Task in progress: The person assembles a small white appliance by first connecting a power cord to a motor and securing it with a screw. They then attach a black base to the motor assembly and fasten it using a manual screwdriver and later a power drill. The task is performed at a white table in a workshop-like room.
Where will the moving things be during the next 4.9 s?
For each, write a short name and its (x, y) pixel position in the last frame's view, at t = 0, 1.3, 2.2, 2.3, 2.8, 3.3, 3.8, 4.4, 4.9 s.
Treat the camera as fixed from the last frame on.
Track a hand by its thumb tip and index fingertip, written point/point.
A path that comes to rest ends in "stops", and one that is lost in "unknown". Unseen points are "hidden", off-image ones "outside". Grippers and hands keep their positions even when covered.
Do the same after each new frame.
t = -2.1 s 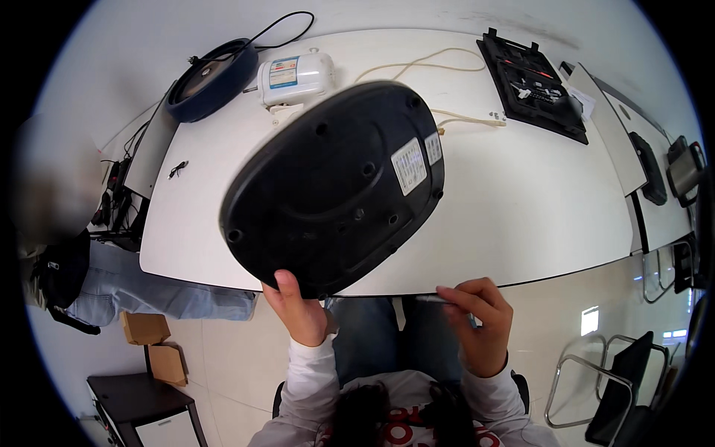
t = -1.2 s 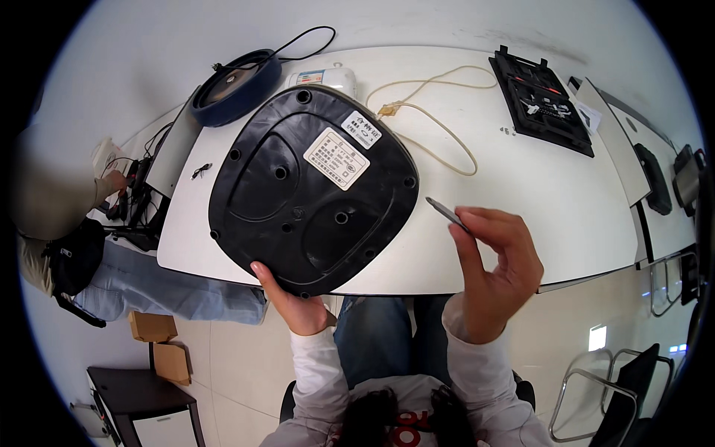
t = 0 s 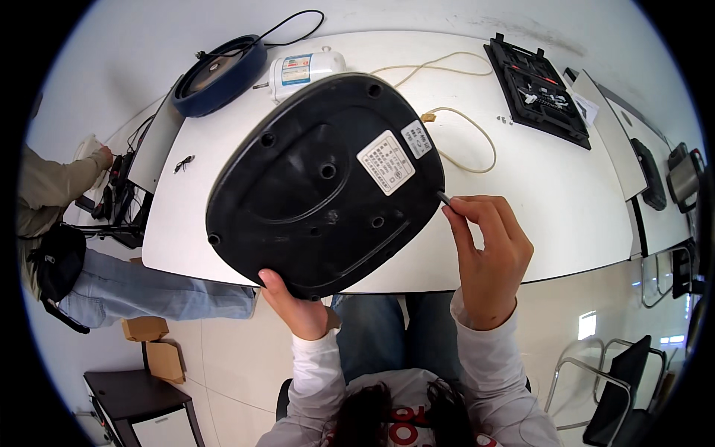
white fan base with black underside: (326, 187) (339, 193) (336, 194) (335, 195) (337, 196) (336, 196) (339, 198) stops
metal screwdriver bit: (449, 202) (447, 202) (443, 193) (441, 194) (443, 192) (437, 185) (438, 183) (449, 197) (453, 197)
left hand: (255, 274)/(268, 238) (283, 281)/(276, 246) (300, 288)/(283, 247) (302, 286)/(283, 248) (326, 282)/(287, 241) (331, 282)/(295, 238) (334, 283)/(299, 244) (329, 281)/(300, 244) (332, 289)/(294, 249)
right hand: (453, 209)/(465, 208) (452, 212)/(460, 210) (444, 202)/(453, 200) (444, 204)/(451, 199) (449, 199)/(451, 192) (446, 195)/(450, 190) (437, 182)/(445, 200) (451, 180)/(453, 196) (445, 202)/(455, 205)

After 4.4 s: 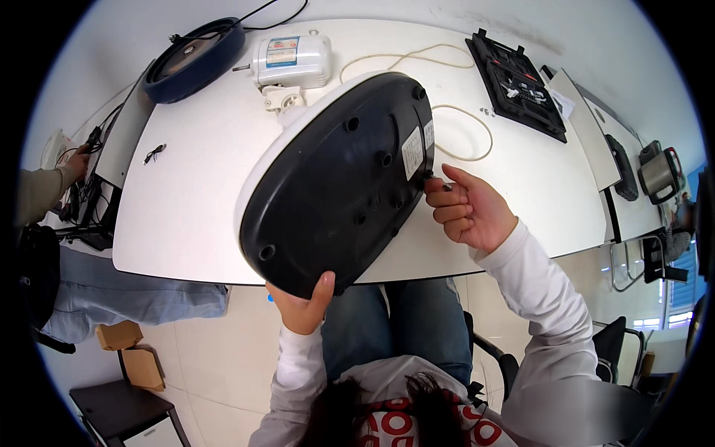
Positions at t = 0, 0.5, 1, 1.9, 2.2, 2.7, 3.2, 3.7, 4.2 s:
left hand: (325, 274)/(290, 236) (327, 282)/(283, 241) (340, 292)/(288, 247) (344, 289)/(282, 247) (347, 292)/(286, 246) (347, 295)/(291, 247) (341, 292)/(297, 248) (339, 292)/(300, 250) (326, 285)/(283, 248)
right hand: (443, 169)/(447, 184) (437, 190)/(446, 192) (442, 186)/(457, 186) (437, 174)/(445, 187) (440, 185)/(451, 179) (439, 171)/(442, 188) (440, 181)/(450, 180) (438, 181)/(447, 179) (434, 165)/(433, 189)

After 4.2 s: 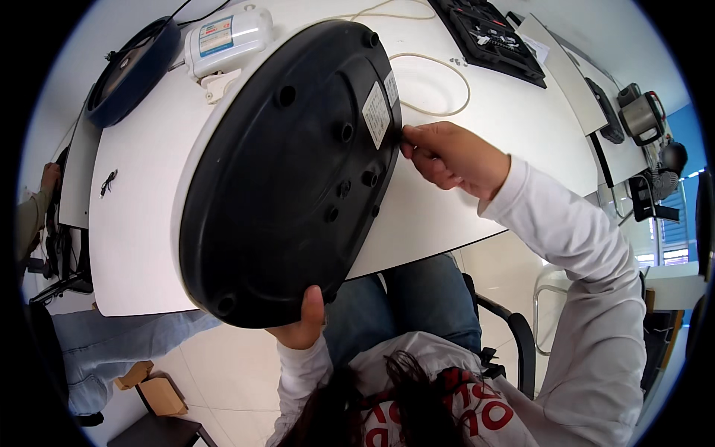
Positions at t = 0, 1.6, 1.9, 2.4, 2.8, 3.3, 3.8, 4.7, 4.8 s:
right hand: (411, 129)/(413, 157) (424, 150)/(421, 141) (421, 149)/(420, 142) (410, 135)/(412, 159) (420, 147)/(422, 139) (426, 147)/(429, 145) (405, 128)/(411, 155) (411, 145)/(424, 143) (408, 138)/(418, 144)

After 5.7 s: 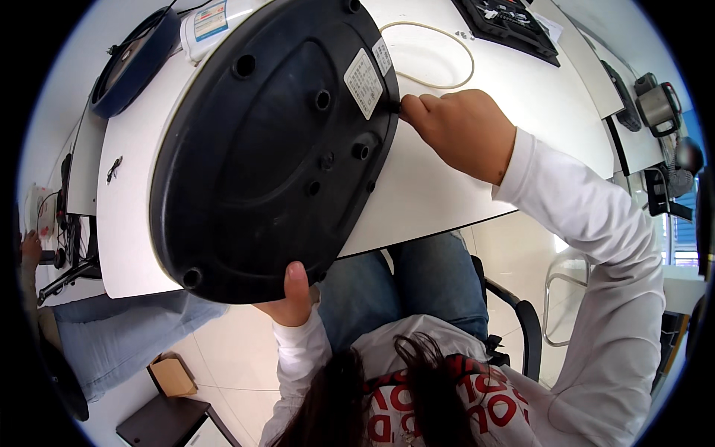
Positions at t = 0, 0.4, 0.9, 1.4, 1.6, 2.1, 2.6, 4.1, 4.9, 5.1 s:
white fan base with black underside: (273, 149) (269, 150) (269, 151) (269, 152) (268, 153) (269, 151) (223, 172) (187, 148) (225, 130) (234, 127)
metal screwdriver bit: hidden (415, 113) (401, 110) (413, 113) (409, 113) (413, 111) hidden (404, 197) (416, 88) (415, 93)
right hand: (412, 117)/(427, 113) (404, 102)/(415, 126) (411, 118)/(425, 114) (409, 104)/(414, 127) (410, 118)/(424, 109) (407, 101)/(418, 121) (386, 170)/(407, 174) (419, 222)/(392, 198) (428, 99)/(435, 84) (430, 103)/(436, 90)

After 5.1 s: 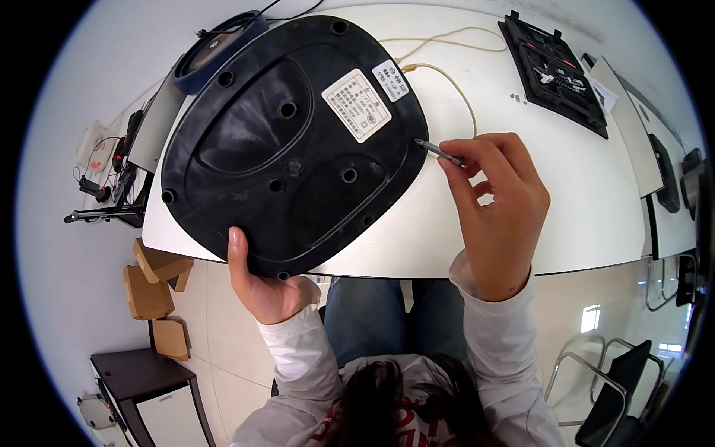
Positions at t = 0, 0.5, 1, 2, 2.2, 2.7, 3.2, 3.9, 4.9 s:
white fan base with black underside: (296, 146) (298, 148) (310, 153) (345, 170) (346, 173) (338, 176) (347, 180) (344, 178) (353, 180)
metal screwdriver bit: (440, 152) (445, 160) (446, 166) (441, 157) (442, 156) (439, 153) hidden hidden (454, 164)
left hand: (229, 235)/(236, 205) (232, 236)/(239, 205) (250, 240)/(251, 210) (344, 273)/(298, 236) (341, 279)/(313, 241) (334, 283)/(316, 242) (342, 288)/(324, 247) (336, 284)/(322, 241) (344, 285)/(332, 250)
right hand: (452, 163)/(456, 153) (452, 166)/(455, 157) (452, 171)/(455, 166) (450, 169)/(455, 168) (448, 166)/(453, 165) (451, 166)/(454, 162) (443, 161)/(452, 161) (445, 156)/(450, 163) (453, 158)/(452, 182)

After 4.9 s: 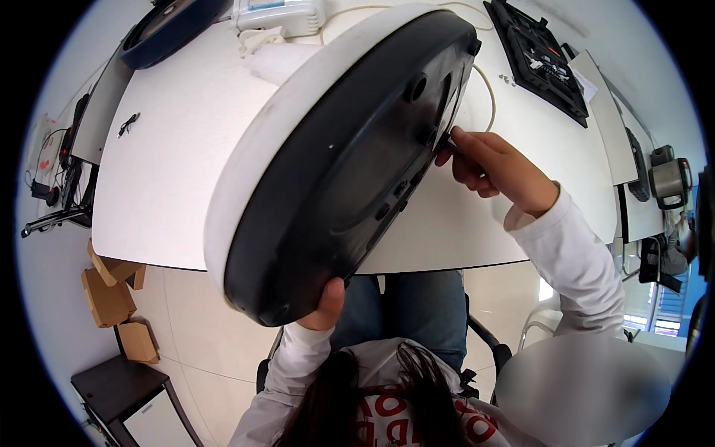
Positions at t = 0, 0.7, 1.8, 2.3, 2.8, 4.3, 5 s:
white fan base with black underside: (338, 160) (344, 164) (374, 166) (344, 159) (348, 161) (343, 159) (343, 161)
left hand: (336, 289)/(314, 246) (339, 287)/(312, 240) (355, 276)/(323, 240) (333, 285)/(267, 234) (337, 291)/(294, 237) (330, 288)/(306, 239) (337, 293)/(308, 240)
right hand: (455, 139)/(449, 164) (456, 145)/(468, 164) (464, 138)/(462, 163) (463, 156)/(469, 155) (457, 140)/(458, 164) (459, 156)/(472, 154) (458, 144)/(460, 162)

